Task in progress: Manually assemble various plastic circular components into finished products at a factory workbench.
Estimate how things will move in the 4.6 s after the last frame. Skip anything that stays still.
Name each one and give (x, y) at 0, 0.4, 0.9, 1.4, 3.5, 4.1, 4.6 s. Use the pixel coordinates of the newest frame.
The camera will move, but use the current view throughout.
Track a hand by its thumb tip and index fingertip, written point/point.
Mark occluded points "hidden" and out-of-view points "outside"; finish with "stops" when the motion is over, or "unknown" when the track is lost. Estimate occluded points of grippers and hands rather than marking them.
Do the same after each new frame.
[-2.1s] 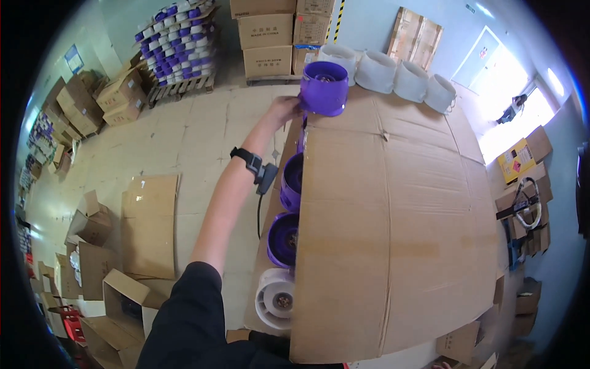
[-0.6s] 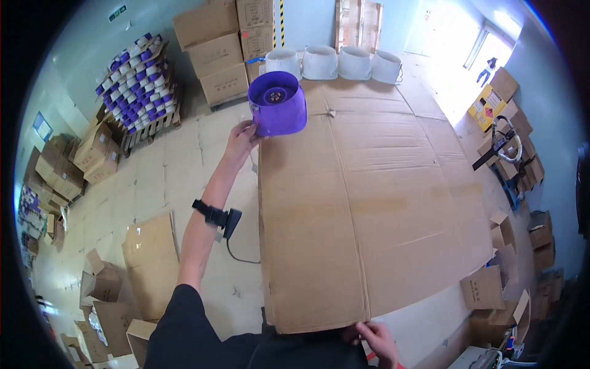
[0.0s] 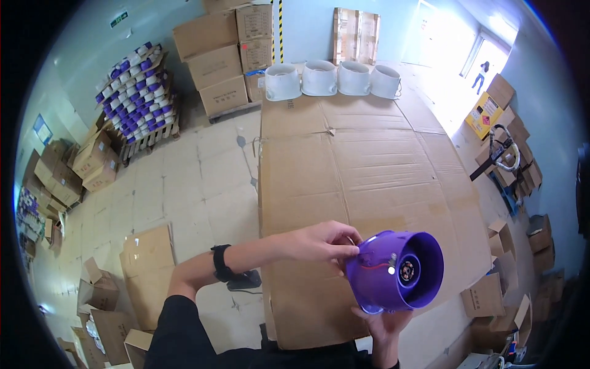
purple plastic motor housing: (395, 271) (397, 278) (384, 280) (376, 272) (424, 313) (460, 368) outside
white plastic motor housing: (282, 82) (282, 82) (285, 80) (301, 117) (282, 215) (463, 318) (503, 347)
left hand: (359, 245)/(365, 249) (274, 110)/(272, 110) (272, 102)/(268, 103) (279, 151)/(275, 150) (277, 232)/(279, 190) (439, 331)/(451, 299) (495, 347)/(502, 332)
right hand: (419, 289)/(384, 271) (394, 294)/(390, 283) (423, 291)/(412, 272) (400, 287)/(374, 270) (439, 332)/(422, 309) outside/(457, 368) outside

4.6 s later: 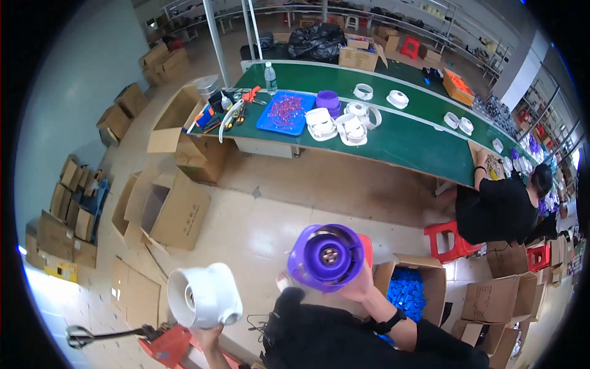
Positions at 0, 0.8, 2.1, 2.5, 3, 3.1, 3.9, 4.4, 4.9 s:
purple plastic motor housing: (326, 257) (355, 142) hidden (351, 110) (349, 107) (351, 108) (373, 141) stops
white plastic motor housing: (205, 295) (292, 80) (330, 93) (334, 91) stops
white plastic ring: hidden hidden (337, 82) (301, 51) (301, 83) (300, 79) (308, 83) stops
left hand: (221, 325)/(191, 299) (294, 86)/(283, 79) (332, 88)/(334, 78) (308, 62)/(304, 61) (297, 91)/(298, 82) (297, 88)/(299, 82) (288, 103)/(291, 100) (303, 114)/(306, 114) (316, 211)/(319, 215)
right hand: (357, 249)/(324, 253) (381, 167)/(365, 159) unknown

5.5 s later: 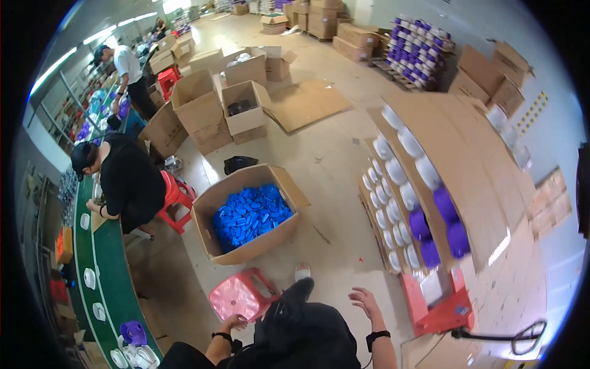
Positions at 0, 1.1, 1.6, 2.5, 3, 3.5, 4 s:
white plastic motor housing: (497, 118) (497, 118) (497, 118) (494, 116) (480, 113) (473, 120) (476, 118)
white plastic motor housing: (509, 137) (509, 137) (509, 137) (509, 137) (509, 137) (508, 136) (508, 123)
left hand: (244, 322)/(244, 318) (265, 131)/(265, 131) (345, 66)/(347, 67) (487, 119)/(500, 128) (479, 107)/(493, 118) (500, 138)/(520, 148) (500, 120)/(512, 137)
right hand: (354, 291)/(350, 288) (315, 85)/(313, 87) (426, 86)/(424, 84) (465, 99)/(467, 102) (469, 116)/(475, 122) (467, 114)/(474, 117) (468, 114)/(475, 116)

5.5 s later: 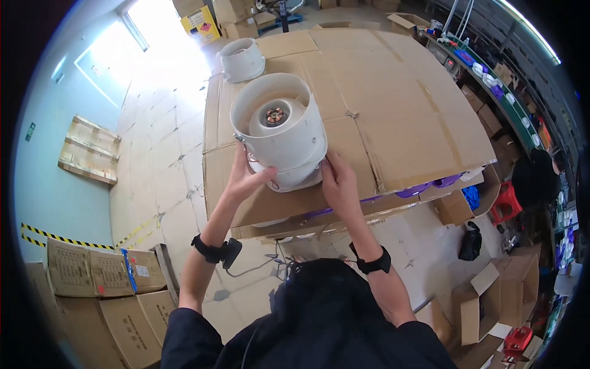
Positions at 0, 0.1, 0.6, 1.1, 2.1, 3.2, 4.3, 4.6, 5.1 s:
white plastic motor housing: (295, 173) (295, 176) (309, 160) (334, 186) (368, 199) (369, 216) (497, 286) (518, 266) (530, 208)
white plastic motor housing: (278, 125) (275, 125) (253, 127) (312, 131) (358, 143) (418, 225) (520, 294) (536, 272) (541, 216)
white plastic motor housing: (242, 60) (242, 60) (242, 60) (242, 60) (242, 60) (240, 60) (464, 184) (517, 194) (529, 149)
left hand: (278, 170)/(255, 128) (273, 172)/(252, 131) (262, 174)/(255, 150) (315, 194)/(283, 134) (327, 187)/(276, 93) (239, 71)/(229, 55) (444, 222)/(434, 172) (501, 215)/(504, 177) (523, 164)/(520, 141)
right hand: (326, 166)/(323, 147) (322, 166)/(320, 145) (335, 154)/(312, 146) (364, 162)/(335, 147) (401, 178)/(375, 163) (414, 251)/(404, 228) (505, 302)/(505, 290) (528, 282)/(528, 269) (540, 223)/(536, 213)

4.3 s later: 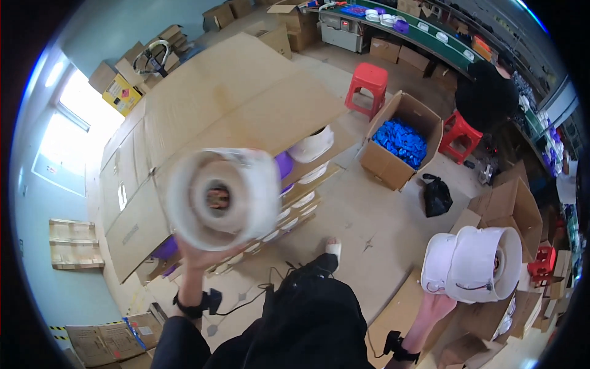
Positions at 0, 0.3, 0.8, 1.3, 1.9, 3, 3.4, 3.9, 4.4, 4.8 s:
white plastic motor housing: (440, 264) (468, 227) (467, 139) (397, 67) (340, 21) hidden hidden hidden hidden (385, 10)
white plastic motor housing: (484, 264) (501, 233) (489, 155) (421, 79) (359, 31) hidden hidden hidden hidden (374, 12)
white plastic motor housing: (223, 197) (396, 141) (431, 67) (336, 32) (315, 12) (398, 10) stops
left hand: (234, 243)/(201, 198) (391, 178)/(371, 127) (434, 87)/(416, 63) (340, 49)/(320, 37) (315, 23)/(304, 17) (398, 17)/(398, 12) (398, 20)/(399, 15) (395, 15)/(394, 14) outside/(388, 4) outside/(379, 2)
right hand: (459, 283)/(456, 265) (493, 244)/(487, 224) (491, 149)/(482, 138) (421, 64)/(409, 63) (365, 17)/(357, 19) unknown

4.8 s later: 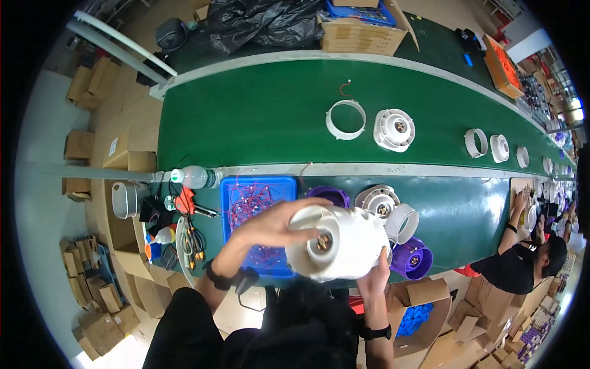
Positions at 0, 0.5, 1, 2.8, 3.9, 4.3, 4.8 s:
white plastic motor housing: (371, 242) (360, 222) (361, 240) (423, 205) hidden hidden hidden
white plastic motor housing: (327, 243) (259, 149) (252, 119) (252, 119) hidden hidden hidden
white plastic ring: hidden hidden (223, 117) (248, 155) hidden hidden hidden
left hand: (316, 236)/(331, 204) (246, 158)/(244, 143) (212, 130)/(215, 130) (277, 183)/(281, 186) outside outside outside
right hand: (387, 246)/(373, 230) (396, 228)/(379, 213) (395, 246)/(380, 232) (429, 260)/(426, 255) (263, 355)/(267, 352) (256, 352)/(259, 349) (268, 355)/(271, 352)

